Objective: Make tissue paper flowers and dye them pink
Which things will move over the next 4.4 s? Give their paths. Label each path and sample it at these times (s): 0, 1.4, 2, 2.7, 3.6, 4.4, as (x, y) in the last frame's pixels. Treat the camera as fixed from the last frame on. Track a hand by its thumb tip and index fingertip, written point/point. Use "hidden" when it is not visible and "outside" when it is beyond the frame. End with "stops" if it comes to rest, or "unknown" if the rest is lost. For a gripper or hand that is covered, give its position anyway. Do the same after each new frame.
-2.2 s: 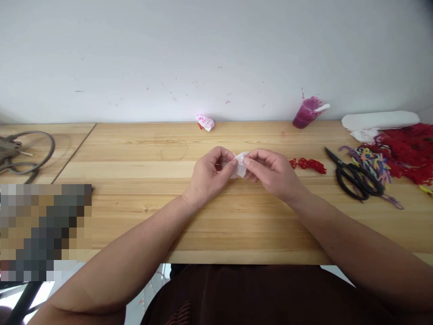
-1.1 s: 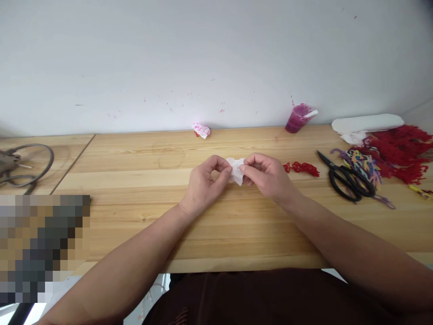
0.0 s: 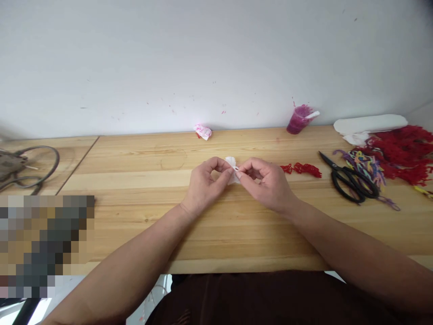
white tissue paper flower tied with red yarn: (233, 170) (235, 170) (236, 173) (241, 175) (239, 177) (236, 175)
left hand: (233, 169)/(229, 173) (236, 169)/(231, 172) (233, 166)/(232, 170) (241, 180)/(239, 185) (235, 174)/(233, 182) (238, 174)/(230, 182)
right hand: (237, 175)/(241, 179) (236, 173)/(244, 177) (246, 161)/(245, 161) (242, 162)/(247, 171) (238, 166)/(241, 173) (236, 168)/(238, 175)

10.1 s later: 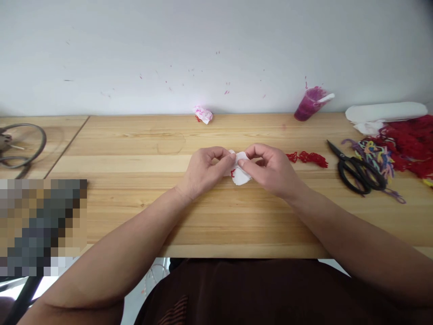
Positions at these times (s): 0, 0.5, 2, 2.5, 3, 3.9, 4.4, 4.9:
left hand: (237, 155)/(231, 168) (238, 163)/(233, 167) stops

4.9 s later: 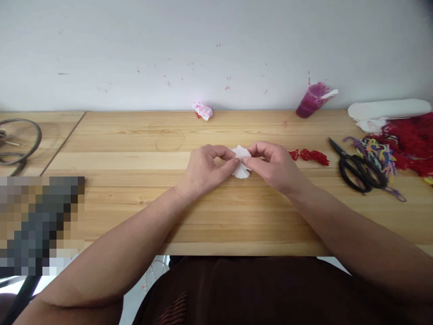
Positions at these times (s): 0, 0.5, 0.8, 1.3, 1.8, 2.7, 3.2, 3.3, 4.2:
white tissue paper flower tied with red yarn: (241, 162) (242, 161) (242, 152) (240, 151) (241, 153) (240, 155) (242, 157) (243, 156) (239, 149)
left hand: (238, 160)/(237, 166) (239, 161)/(237, 164) (245, 154)/(239, 162) (239, 155)/(236, 164) stops
right hand: (240, 160)/(243, 162) (241, 155)/(247, 160) (242, 153)/(248, 157) (242, 156)/(247, 157) (242, 155)/(249, 159) (241, 153)/(247, 159) (242, 152)/(249, 158) (242, 151)/(249, 157) (243, 153)/(248, 154)

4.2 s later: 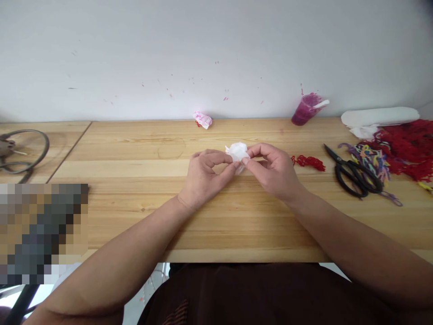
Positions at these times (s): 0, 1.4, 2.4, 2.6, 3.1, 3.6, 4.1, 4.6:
left hand: (238, 165)/(237, 166) (239, 159)/(234, 171) (241, 169)/(239, 174) (243, 164)/(236, 172) (238, 165)/(238, 171) (240, 160)/(237, 172) (232, 155)/(231, 155) (241, 165)/(237, 162)
right hand: (242, 160)/(246, 161) (241, 162)/(245, 163) (242, 161)/(245, 160) (241, 162)/(246, 161) (242, 159)/(248, 163) (240, 159)/(241, 161) (250, 151)/(249, 152) (244, 156)/(246, 159)

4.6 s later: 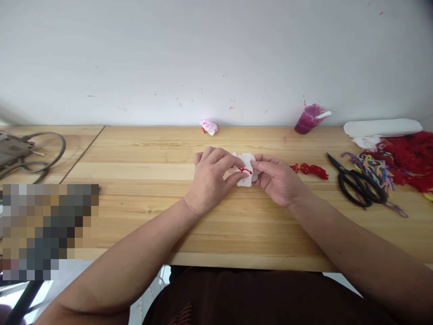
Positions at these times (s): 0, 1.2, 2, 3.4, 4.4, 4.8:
white tissue paper flower tied with red yarn: (246, 169) (244, 166) (242, 170) (240, 179) (240, 176) (238, 173)
left hand: (245, 171)/(241, 168) (245, 163)/(234, 164) (239, 166)/(233, 166) (246, 174)/(233, 169) (244, 167)/(230, 167) (241, 166)/(228, 166)
right hand: (249, 163)/(250, 166) (250, 162)/(252, 165) (251, 157)/(250, 160) (252, 167)/(240, 174) (277, 138)/(251, 158) (256, 152)/(253, 154)

